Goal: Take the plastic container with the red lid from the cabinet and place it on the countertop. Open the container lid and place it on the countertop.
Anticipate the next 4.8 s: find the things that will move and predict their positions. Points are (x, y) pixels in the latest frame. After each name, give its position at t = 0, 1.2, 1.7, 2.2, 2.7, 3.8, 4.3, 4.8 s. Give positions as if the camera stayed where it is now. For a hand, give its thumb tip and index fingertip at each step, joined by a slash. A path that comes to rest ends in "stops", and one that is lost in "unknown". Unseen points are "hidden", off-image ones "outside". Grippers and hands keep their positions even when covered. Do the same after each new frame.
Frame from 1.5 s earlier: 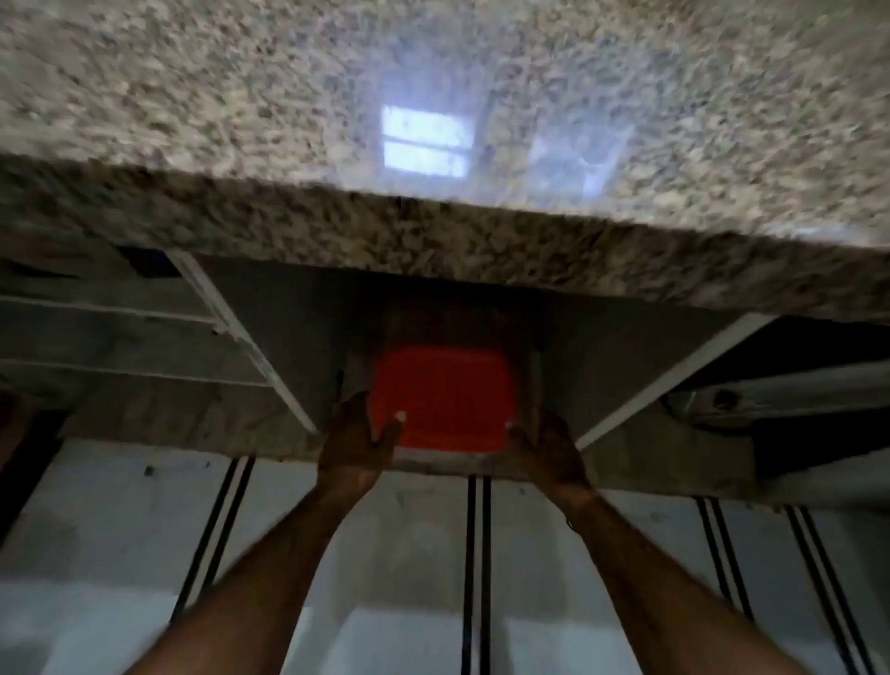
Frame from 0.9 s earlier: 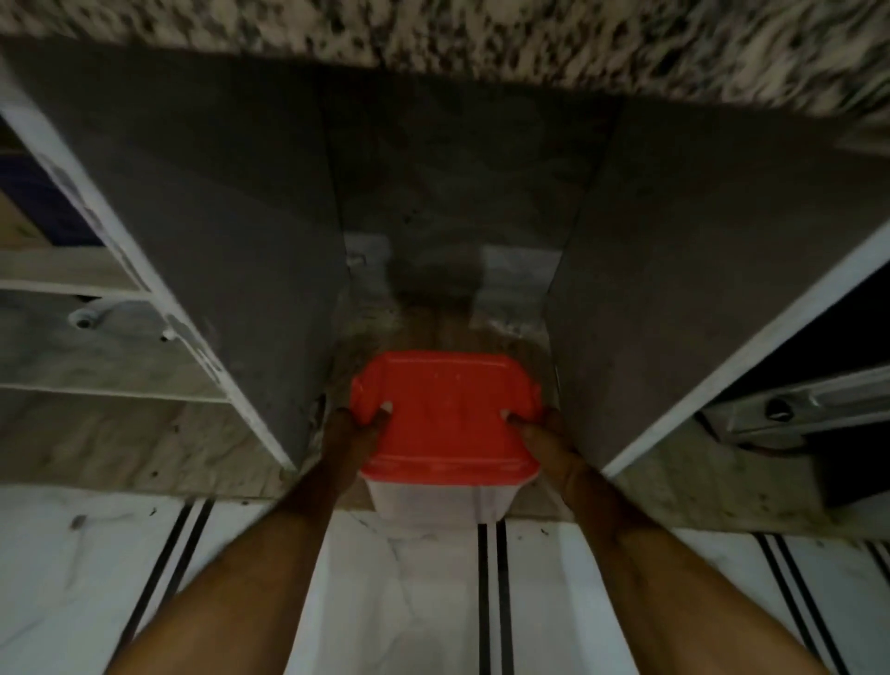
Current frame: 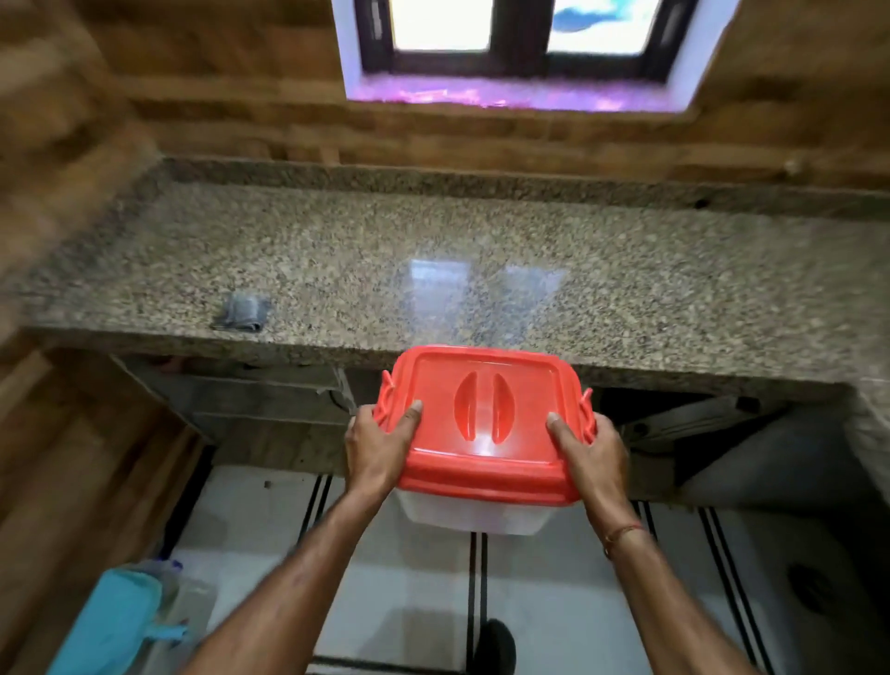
clear plastic container: (480, 473) (610, 176) (587, 165) (578, 160) (573, 159) (590, 131) (616, 151) (634, 159)
red plastic lid: (484, 420) (631, 110) (604, 98) (594, 92) (588, 89) (798, 114) (728, 218) (767, 199)
left hand: (417, 403)/(391, 413) (510, 130)/(503, 178) (519, 124)/(479, 136) (522, 137)/(483, 140) (517, 141)/(502, 161) (651, 148)/(613, 140) (656, 167)/(624, 152) (672, 162)/(629, 149)
right hand: (550, 415)/(569, 417) (650, 139)/(649, 174) (652, 142)/(635, 185) (645, 136)/(658, 152) (635, 139)/(641, 159) (809, 175)/(824, 171) (722, 264)/(738, 265) (727, 218)/(741, 212)

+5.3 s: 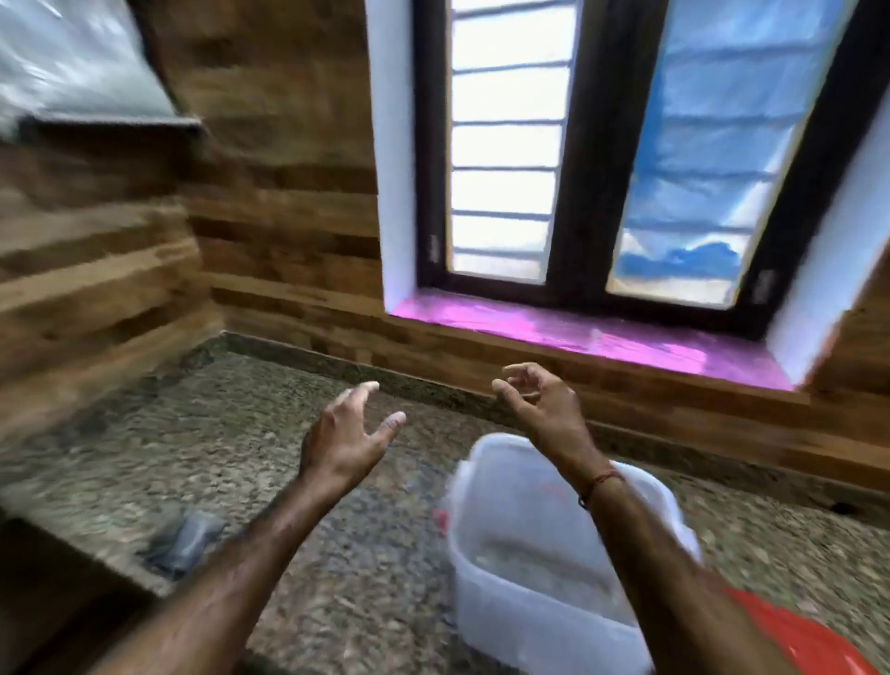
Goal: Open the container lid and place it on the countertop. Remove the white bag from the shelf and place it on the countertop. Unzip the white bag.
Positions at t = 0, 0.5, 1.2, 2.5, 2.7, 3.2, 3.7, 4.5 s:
white zip bag: (70, 58) (70, 58) (24, 68) (99, 46) (161, 121) (302, 378) (324, 501) (326, 478)
left hand: (403, 414)/(378, 385) (29, 235)/(7, 211) outside outside outside (134, 304)/(115, 316) (160, 482)/(134, 491) (119, 537)/(121, 519)
right hand: (495, 385)/(502, 378) (118, 202)/(158, 210) outside outside outside (257, 289)/(266, 282) (301, 416)/(296, 416) (111, 491)/(127, 501)

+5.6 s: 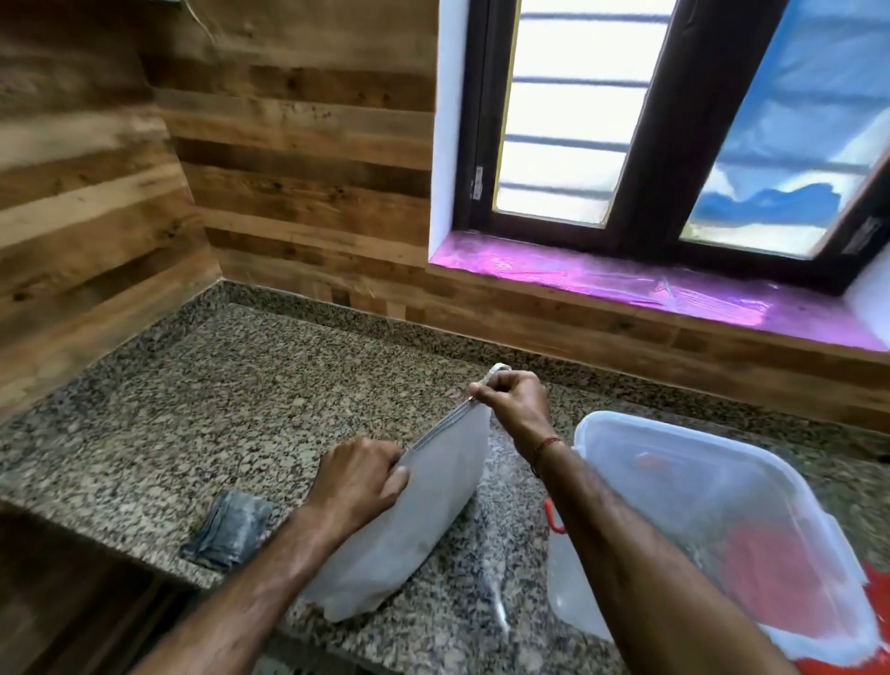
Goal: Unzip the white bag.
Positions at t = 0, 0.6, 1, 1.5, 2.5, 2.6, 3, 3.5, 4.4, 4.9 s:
white zip bag: (414, 512) (426, 492) (415, 502) (403, 485) (412, 489) (410, 489) (410, 495) (417, 496) (416, 519) (401, 458)
left hand: (412, 455)/(390, 466) (431, 448)/(410, 451) (437, 480)/(416, 468) (330, 511)/(331, 502) (340, 546)/(318, 538) (333, 541)/(320, 538) (329, 567)/(332, 531) (315, 510)/(335, 532) (361, 555)/(361, 559) (334, 476)/(342, 476)
right hand: (465, 387)/(479, 402) (451, 377)/(472, 405) (445, 417)/(445, 426) (448, 402)/(446, 409) (481, 398)/(501, 370) (481, 394)/(486, 379) (486, 397)/(482, 397) (486, 410)/(492, 413) (443, 460)/(472, 453) (450, 400)/(481, 406)

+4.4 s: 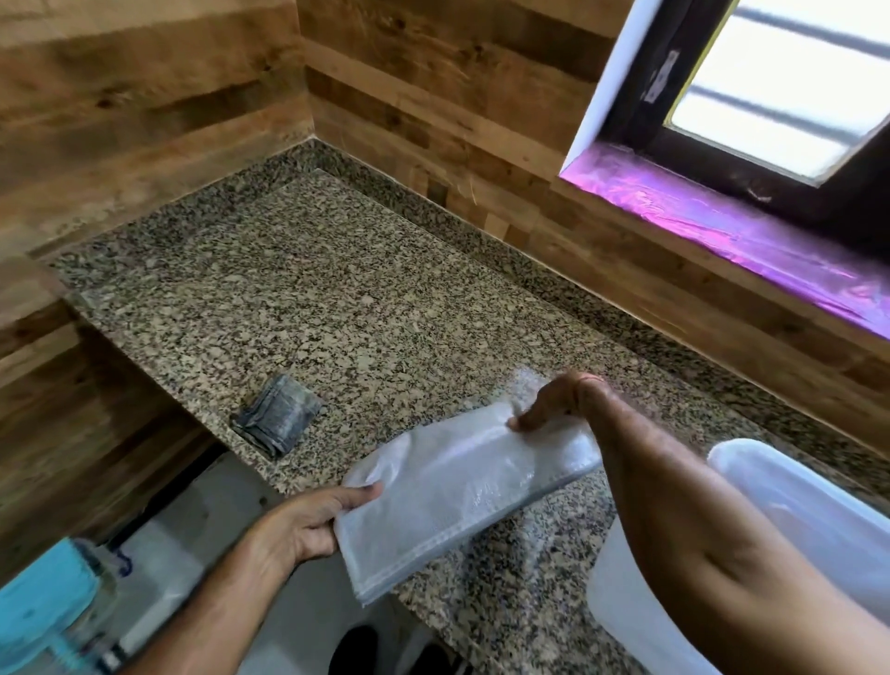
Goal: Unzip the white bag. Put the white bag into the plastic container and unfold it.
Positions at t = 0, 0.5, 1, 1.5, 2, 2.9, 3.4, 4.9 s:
white zip bag: (459, 480) (462, 415) (788, 349) outside outside outside (877, 614) outside
left hand: (394, 506)/(392, 500) (386, 415)/(394, 415) (714, 353)/(704, 315) (804, 545)/(777, 454) (832, 521)/(879, 556) (813, 543)/(834, 544) (849, 525)/(862, 542) (871, 569)/(850, 531)
right hand: (506, 427)/(537, 424) (536, 365)/(571, 383) outside outside outside outside outside outside

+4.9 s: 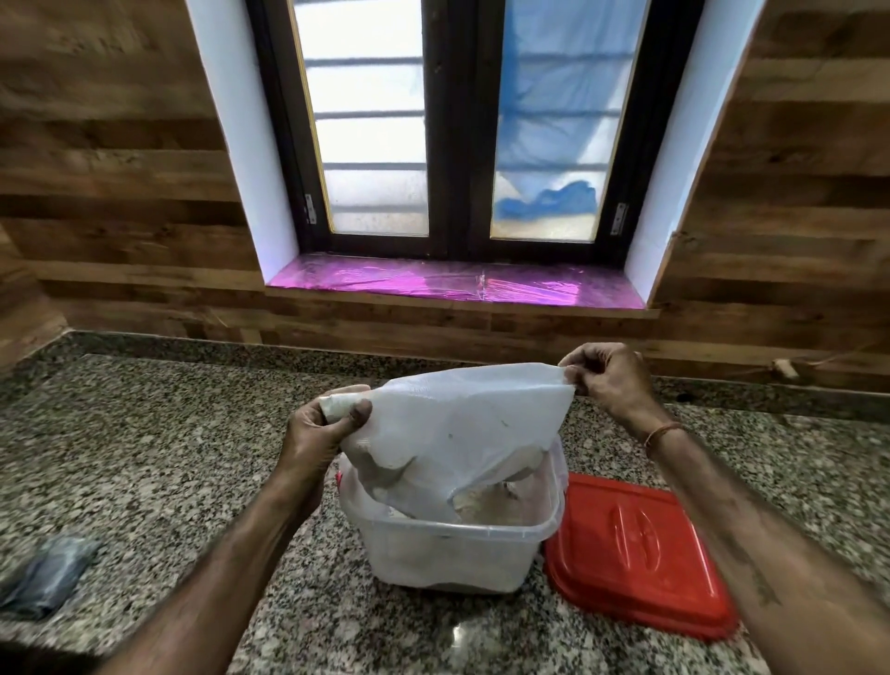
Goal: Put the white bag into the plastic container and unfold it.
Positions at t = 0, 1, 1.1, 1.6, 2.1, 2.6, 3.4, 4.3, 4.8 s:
white zip bag: (452, 434) (445, 438) (445, 436) (449, 417) (444, 415) (448, 418) (444, 429) (449, 417) (460, 432)
left hand: (369, 406)/(369, 396) (499, 380)/(472, 369) (505, 371)/(476, 378) (471, 336)/(463, 351) (458, 330)/(453, 349) (471, 340)/(462, 356) (523, 348)/(516, 343) (501, 314)/(501, 320) (444, 383)/(439, 379)
right hand: (569, 373)/(561, 370) (538, 356)/(534, 364) (530, 348)/(526, 357) (533, 403)/(533, 408) (510, 358)/(506, 354) (528, 385)/(529, 388) (513, 391)/(512, 393) (522, 383)/(525, 414) (516, 374)/(516, 366)

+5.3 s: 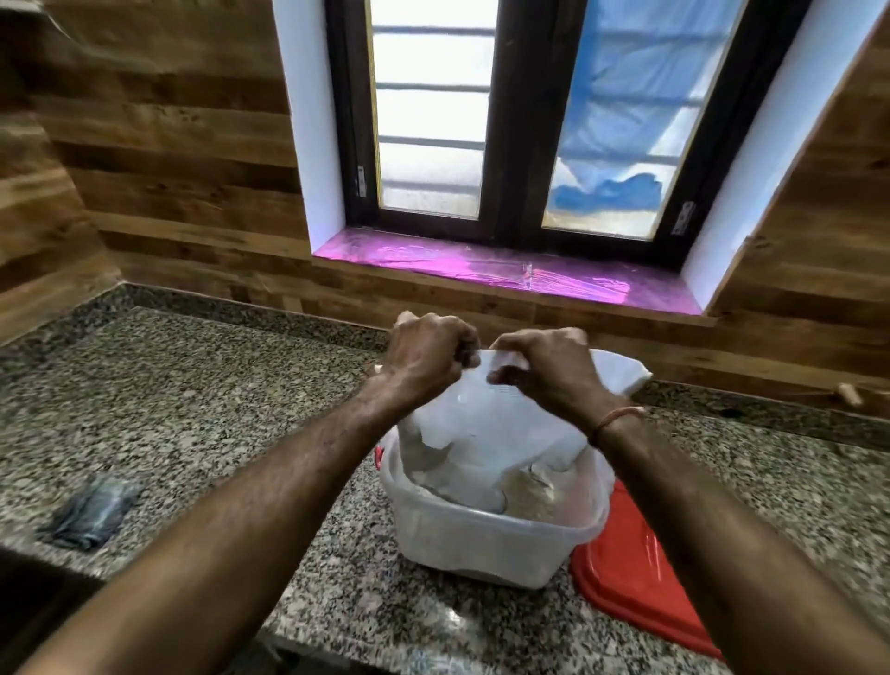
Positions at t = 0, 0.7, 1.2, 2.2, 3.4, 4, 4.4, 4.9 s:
white zip bag: (501, 425) (516, 379) (520, 389) (527, 406) (511, 409) (502, 406) (504, 411) (511, 404)
left hand: (468, 351)/(472, 352) (446, 419)/(436, 434) (476, 448)/(450, 433) (463, 345)/(444, 334) (457, 358)/(440, 279) (452, 349)/(401, 289) (461, 378)/(462, 344) (441, 383)/(431, 331)
right hand: (490, 370)/(496, 357) (537, 321)/(540, 333) (531, 335)/(540, 348) (545, 349)/(558, 360) (506, 318)/(517, 332) (501, 318)/(511, 325) (501, 318)/(510, 327) (515, 312)/(522, 321)

